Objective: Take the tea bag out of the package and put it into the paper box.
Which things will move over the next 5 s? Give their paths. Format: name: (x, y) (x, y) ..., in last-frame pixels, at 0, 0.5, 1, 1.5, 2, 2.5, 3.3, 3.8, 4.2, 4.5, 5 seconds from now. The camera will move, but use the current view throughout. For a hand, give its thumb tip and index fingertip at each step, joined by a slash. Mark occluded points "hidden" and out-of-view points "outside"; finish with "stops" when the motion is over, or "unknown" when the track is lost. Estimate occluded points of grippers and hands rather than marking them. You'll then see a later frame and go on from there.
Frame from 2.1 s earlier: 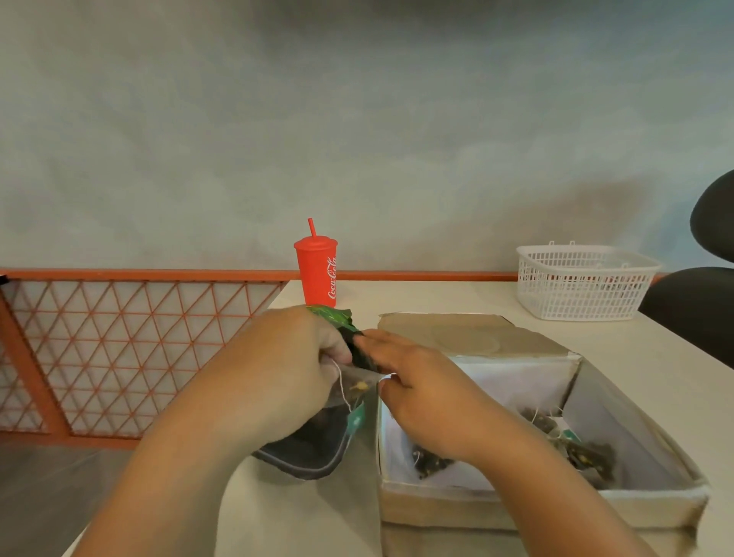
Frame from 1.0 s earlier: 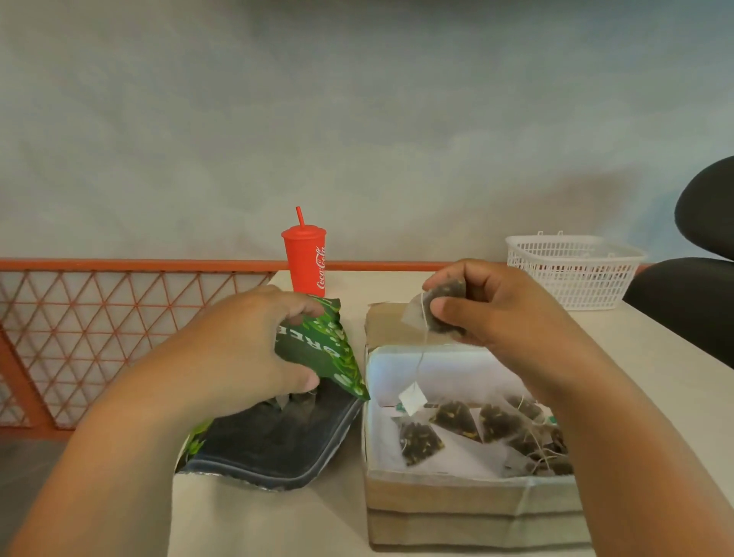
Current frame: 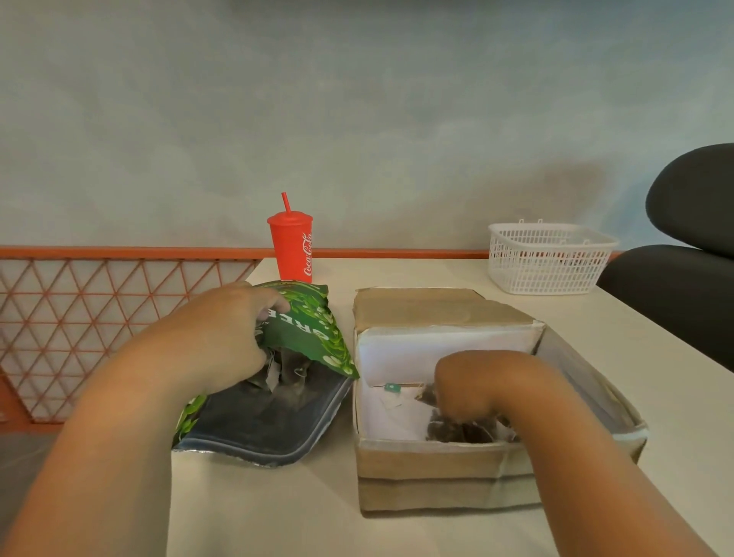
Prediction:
green tea pouch: (281, 376) (278, 370) (285, 369) (281, 366) (264, 329) (308, 357) (281, 387) (289, 377) (289, 377) (288, 372) (280, 360)
pyramid tea bag: (447, 427) (497, 430) (502, 429) hidden hidden hidden hidden hidden hidden hidden hidden
pyramid tea bag: hidden hidden hidden hidden hidden (314, 344) (340, 289) (453, 285) (552, 386) (543, 418) (543, 418)
left hand: (260, 348)/(295, 294) (250, 313)/(285, 284) (264, 308)/(291, 280) (255, 278)/(286, 267) (306, 360)/(325, 330) (297, 343)/(311, 362) (332, 295)/(339, 285) (298, 349)/(311, 289) (266, 344)/(302, 302) (256, 313)/(297, 293) (281, 261)/(296, 251)
right hand: (447, 400)/(457, 421) (487, 396)/(492, 417) (489, 390)/(483, 406) (331, 365)/(302, 313) (341, 350)/(311, 285) (343, 347)/(312, 285) (317, 340)/(313, 300) (449, 283)/(443, 282) (551, 372)/(545, 375) (528, 364)/(514, 353) (325, 353)/(298, 283)

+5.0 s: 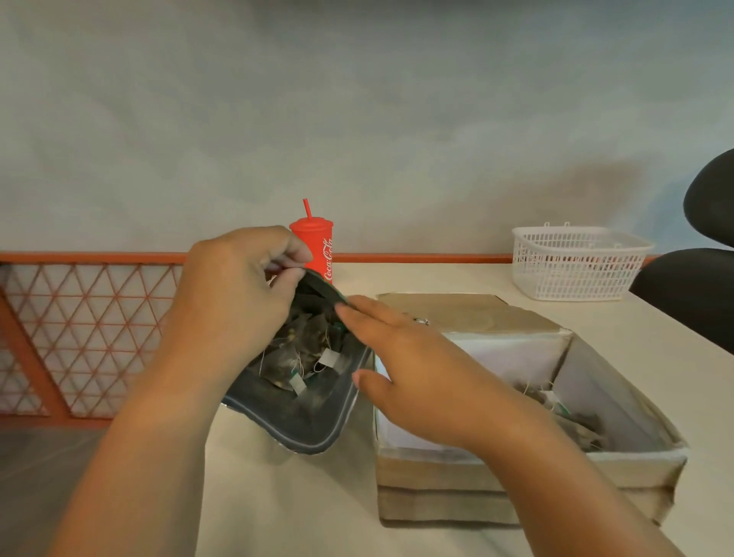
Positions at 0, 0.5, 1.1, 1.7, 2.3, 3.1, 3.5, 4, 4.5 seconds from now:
green tea pouch: (300, 365) (308, 315) (314, 345) (325, 382) (282, 401) (304, 395) (303, 390) (305, 373) (306, 370)
pyramid tea bag: hidden hidden hidden (329, 352) (357, 292) (435, 392) (495, 395) (489, 412) hidden
left hand: (302, 267)/(317, 258) (343, 350)/(345, 338) (309, 364)/(308, 342) (321, 320)/(333, 325) (349, 280)/(344, 272) (303, 386)/(325, 315) (287, 362)/(319, 314) (276, 298)/(309, 291) (295, 288)/(317, 285)
right hand: (344, 358)/(318, 289) (346, 344)/(328, 273) (346, 347)/(318, 277) (350, 344)/(323, 275) (321, 372)/(310, 352) (467, 317)/(456, 321) (497, 346)/(478, 347) (494, 349)/(476, 338) (357, 348)/(333, 295)

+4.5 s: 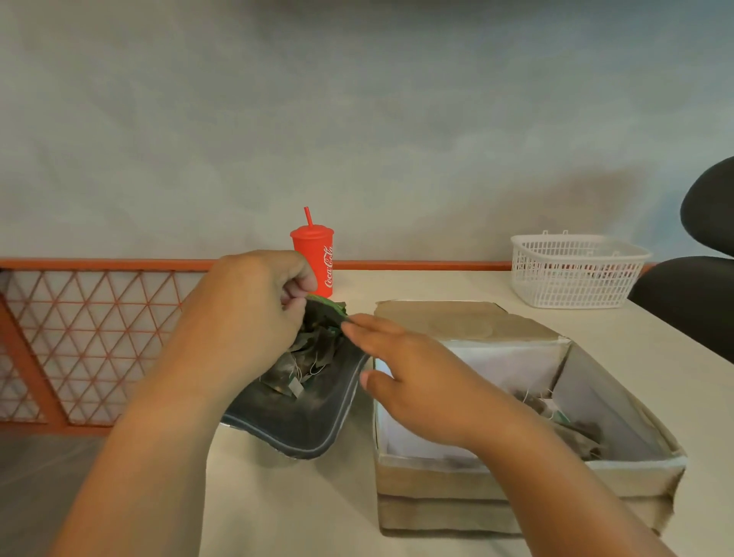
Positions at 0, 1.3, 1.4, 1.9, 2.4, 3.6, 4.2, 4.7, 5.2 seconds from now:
green tea pouch: (307, 379) (296, 383) (294, 398) (294, 398) (308, 396) (317, 377) (321, 414) (300, 350) (315, 377)
pyramid tea bag: hidden (334, 319) (338, 300) (353, 379) (529, 339) hidden hidden hidden hidden
left hand: (297, 297)/(318, 294) (318, 313)/(335, 315) (326, 305)/(344, 299) (357, 302)/(357, 293) (313, 377)/(329, 316) (291, 288)/(318, 290) (352, 330)/(361, 337) (299, 379)/(297, 372) (306, 331)/(323, 333)
right hand: (357, 356)/(334, 303) (357, 364)/(330, 341) (345, 371)/(324, 343) (374, 319)/(370, 330) (506, 281)/(503, 295) (365, 359)/(340, 346) (345, 348)/(325, 277) (339, 357)/(313, 291) (343, 349)/(324, 285)

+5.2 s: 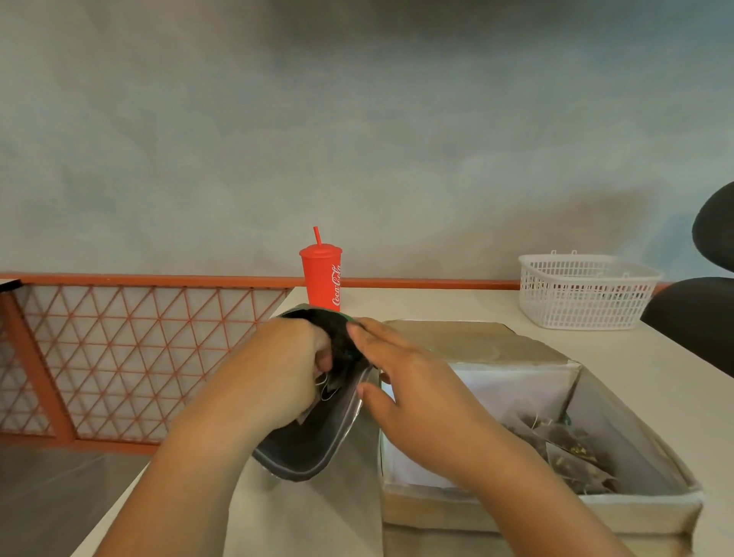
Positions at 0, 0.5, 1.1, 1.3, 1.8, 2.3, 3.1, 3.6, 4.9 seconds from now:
green tea pouch: (321, 402) (290, 411) (268, 446) stops
pyramid tea bag: hidden (300, 383) (306, 415) (306, 422) (302, 429) (308, 428) (313, 426) (335, 437) (296, 453)
pyramid tea bag: hidden hidden hidden (277, 421) (269, 426) (278, 424) (284, 427) (307, 439) (269, 445)
pyramid tea bag: hidden (299, 437) (308, 446) (315, 480) (303, 479) (313, 464) (310, 467) (328, 473) (338, 463)
left hand: (313, 353)/(330, 355) (314, 349)/(335, 346) (316, 372)/(359, 359) (315, 376)/(362, 358) (308, 389)/(334, 365) (314, 384)/(335, 360) (322, 388)/(338, 364) (330, 397)/(350, 376) (350, 408)/(345, 389)
right hand: (349, 373)/(331, 309) (345, 402)/(326, 339) (323, 400)/(324, 387) (340, 389)/(336, 396) (349, 413)/(341, 420) (353, 427)/(345, 425) (311, 437)/(301, 384) (347, 384)/(342, 393) (346, 366)/(350, 393)

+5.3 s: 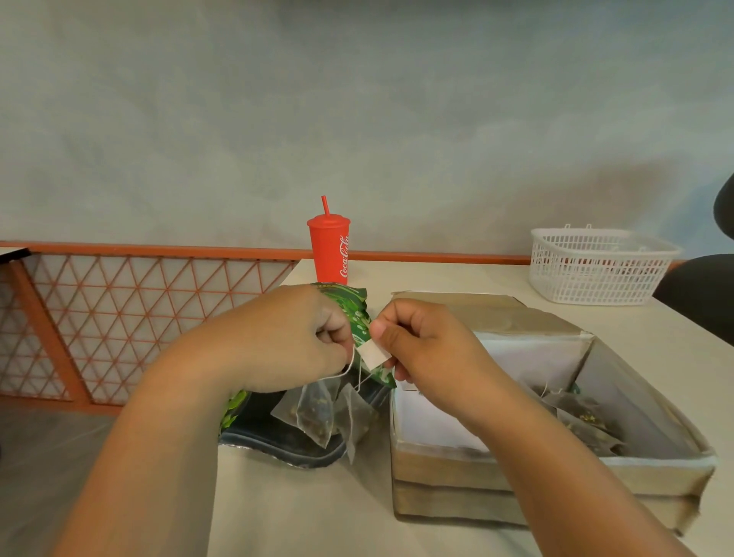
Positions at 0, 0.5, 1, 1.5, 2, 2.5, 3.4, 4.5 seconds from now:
pyramid tea bag: (314, 413) (313, 403) (308, 419) (318, 392) (312, 355) (311, 346) (552, 366) hidden
pyramid tea bag: (288, 408) (288, 400) (285, 410) (324, 424) (321, 415) (314, 413) hidden (381, 389)
pyramid tea bag: (354, 418) (353, 407) (357, 421) (359, 425) (361, 429) (303, 499) stops
left hand: (348, 345)/(348, 365) (363, 332)/(344, 363) (365, 352)/(356, 373) (370, 338)/(365, 351) (341, 300)/(342, 312) (341, 294)/(342, 300) (351, 401)/(343, 422) (356, 333)/(395, 310)
right hand: (365, 317)/(371, 344) (368, 315)/(374, 342) (364, 319)/(371, 346) (365, 327)/(371, 355) (350, 340)/(354, 363) (314, 381)/(305, 351) (530, 357)/(516, 355) (414, 364)/(392, 319)

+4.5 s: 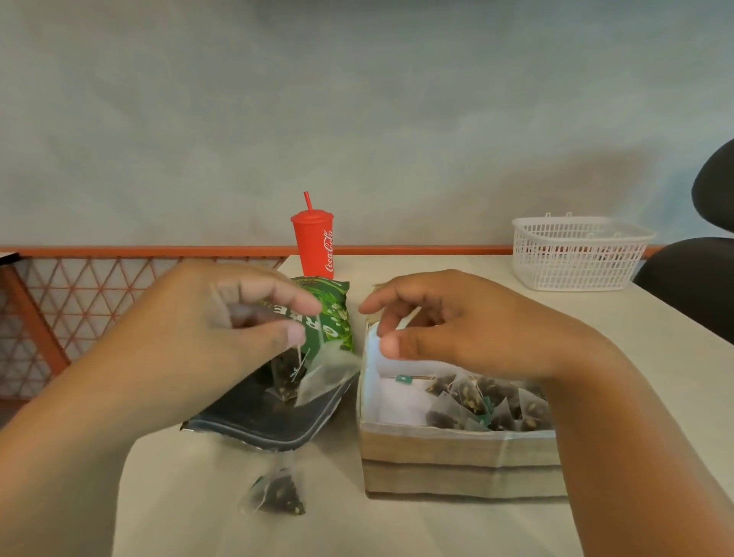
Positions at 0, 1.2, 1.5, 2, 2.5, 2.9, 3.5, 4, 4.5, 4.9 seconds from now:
green tea pouch: (287, 373) (287, 373) (287, 373) (287, 373) (287, 364) (291, 362) (294, 366) (280, 336) (313, 353) (270, 370)
pyramid tea bag: (325, 371) (446, 344) (462, 390) (463, 393) (463, 393) (463, 393) hidden hidden hidden hidden
pyramid tea bag: (279, 492) (327, 400) (389, 310) (405, 324) (408, 375) (436, 386) hidden hidden hidden hidden
pair of pyramid tea bags: hidden hidden hidden hidden hidden hidden hidden hidden (317, 368) (299, 359)
left hand: (310, 321)/(337, 298) (323, 378)/(342, 354) (380, 286)/(397, 266) (383, 291)/(387, 273) (256, 366)/(278, 316) (270, 331)/(278, 307) (308, 339)/(322, 339) (296, 362)/(297, 353) (315, 311)/(312, 317) (312, 319)/(335, 316)
right hand: (363, 348)/(345, 307) (440, 325)/(444, 332) (451, 362)/(440, 360) (410, 305)/(405, 307) (404, 360)/(403, 365) (391, 333)/(381, 336) (349, 342)/(321, 287) (345, 341)/(314, 282) (348, 338)/(319, 281) (353, 349)/(319, 344)

